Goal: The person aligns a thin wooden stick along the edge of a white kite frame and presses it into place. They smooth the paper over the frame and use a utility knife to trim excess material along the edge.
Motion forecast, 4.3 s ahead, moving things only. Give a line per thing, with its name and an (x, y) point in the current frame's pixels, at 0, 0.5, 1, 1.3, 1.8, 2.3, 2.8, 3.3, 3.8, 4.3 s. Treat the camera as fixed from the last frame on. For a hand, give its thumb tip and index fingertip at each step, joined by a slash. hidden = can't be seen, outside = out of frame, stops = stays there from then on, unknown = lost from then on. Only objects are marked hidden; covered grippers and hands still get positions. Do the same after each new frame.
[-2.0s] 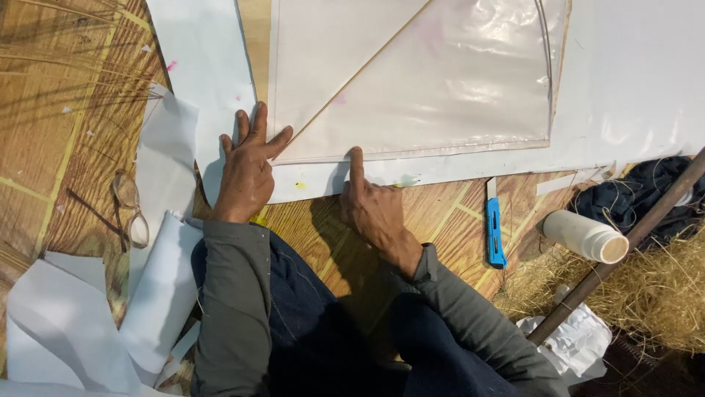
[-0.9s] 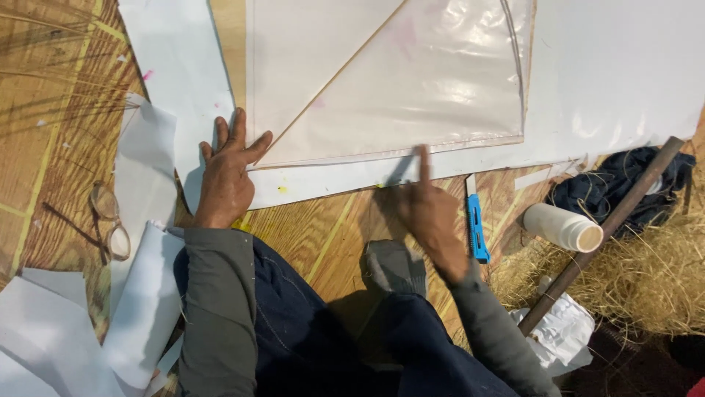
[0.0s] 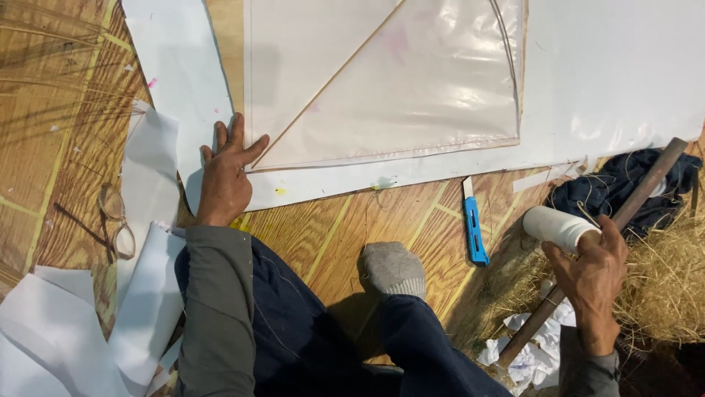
left hand: (229, 172)/(265, 136) (233, 168)/(267, 136) (249, 171)/(273, 138) stops
right hand: (550, 251)/(578, 244) (550, 250)/(578, 242) (423, 190)/(416, 171) (298, 167)/(273, 168) (266, 166)/(266, 168) (286, 166)/(282, 168) (272, 172)/(263, 167) (267, 170)/(263, 164) (310, 171)/(307, 165) (339, 167)/(318, 161)

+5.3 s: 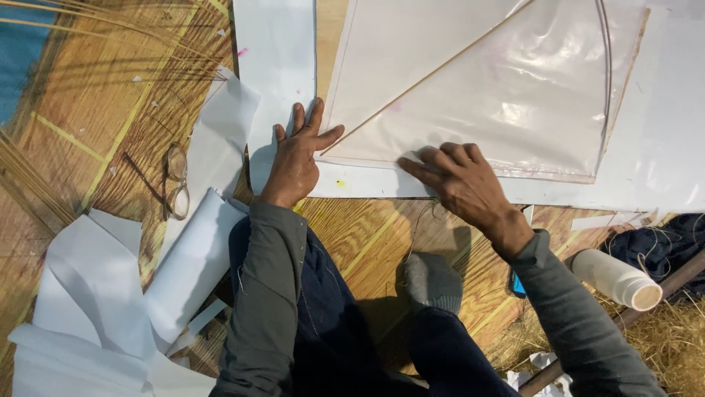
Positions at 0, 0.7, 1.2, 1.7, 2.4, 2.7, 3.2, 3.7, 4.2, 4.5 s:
right hand: (428, 177)/(405, 162) (382, 160)/(351, 153) (356, 171)/(341, 159) (463, 196)/(444, 178) (621, 292)/(653, 289) (627, 295)/(663, 302) (607, 293)/(625, 290) (604, 293)/(633, 294) (618, 295)/(634, 301) (600, 292)/(633, 300)

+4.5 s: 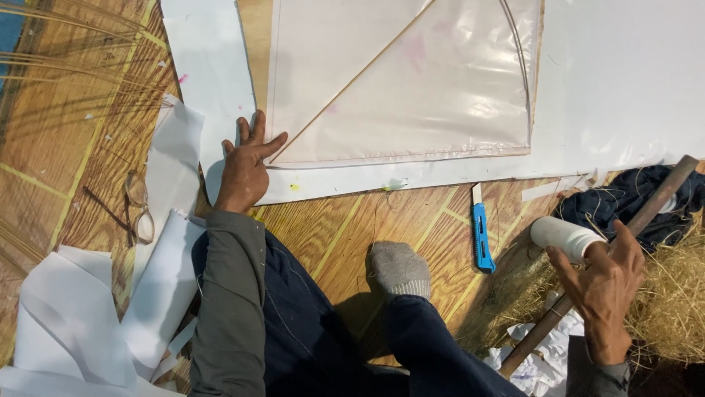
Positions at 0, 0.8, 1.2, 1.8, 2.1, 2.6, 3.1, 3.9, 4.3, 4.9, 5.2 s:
right hand: (554, 254)/(587, 257) (383, 218)/(404, 170) (324, 204)/(350, 155) (282, 212)/(303, 157) (300, 206)/(319, 156) (293, 206)/(279, 160) (383, 198)/(402, 154) (348, 202)/(365, 155) (305, 204)/(286, 156) (293, 213)/(274, 171) (292, 215)/(274, 171)

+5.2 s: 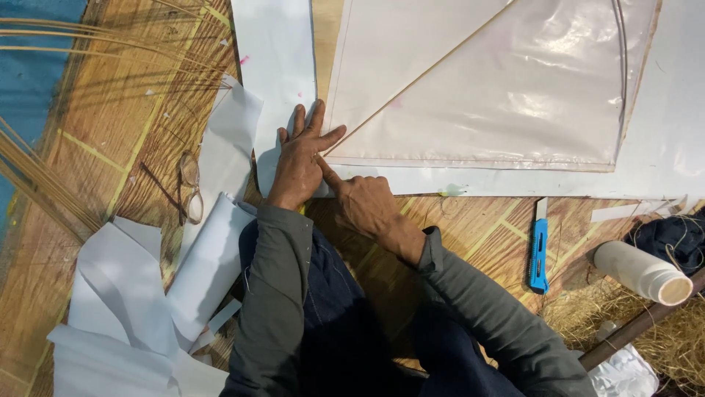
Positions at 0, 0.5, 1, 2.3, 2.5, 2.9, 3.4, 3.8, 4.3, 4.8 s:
right hand: (340, 213)/(326, 165) (342, 205)/(323, 173) (339, 203)/(325, 183) (342, 193)/(329, 164) (339, 191)/(325, 160) (332, 192)/(320, 161) (329, 195)/(320, 179) (329, 197)/(321, 161) (336, 196)/(324, 160) (389, 196)/(385, 155)

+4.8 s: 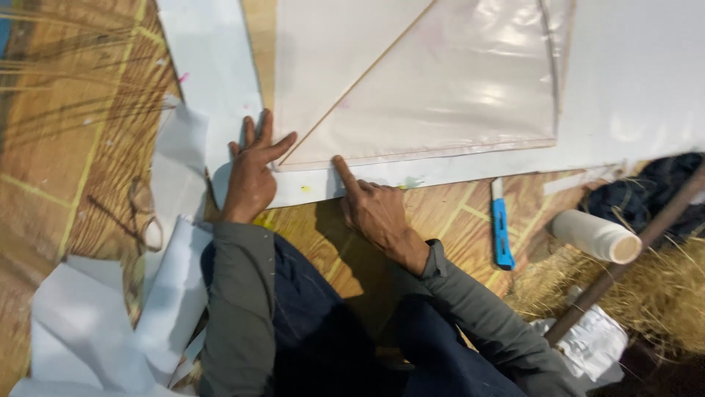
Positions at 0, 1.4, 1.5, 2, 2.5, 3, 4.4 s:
left hand: (265, 168)/(296, 133) (310, 169)/(296, 139) (311, 168)/(300, 137) (314, 166)/(307, 140) (315, 164)/(303, 139) (317, 165)/(305, 138) (328, 168)/(323, 136)
right hand: (349, 196)/(338, 156) (610, 262)/(637, 254) (602, 261)/(632, 248) (611, 260)/(630, 253) (629, 271)/(638, 257) (616, 270)/(630, 259) (612, 225)/(620, 202)

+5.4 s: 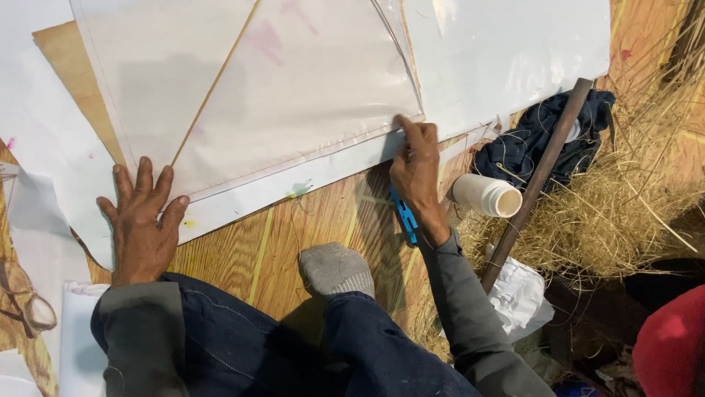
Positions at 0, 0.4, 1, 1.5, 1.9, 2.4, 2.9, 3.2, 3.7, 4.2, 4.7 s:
left hand: (183, 201)/(172, 170) (183, 201)/(171, 170) (178, 199)/(168, 169) (178, 197)/(166, 167) (171, 197)/(165, 167) (150, 202)/(162, 173) (147, 210)/(165, 179) stops
right hand: (406, 150)/(400, 119) (373, 161)/(366, 131) (358, 170)/(349, 134) (313, 192)/(308, 149) (299, 197)/(286, 155) (262, 210)/(238, 170) (242, 220)/(213, 184) (273, 202)/(244, 168) (308, 185)/(338, 137) (211, 251)/(227, 180) (196, 249)/(200, 185)

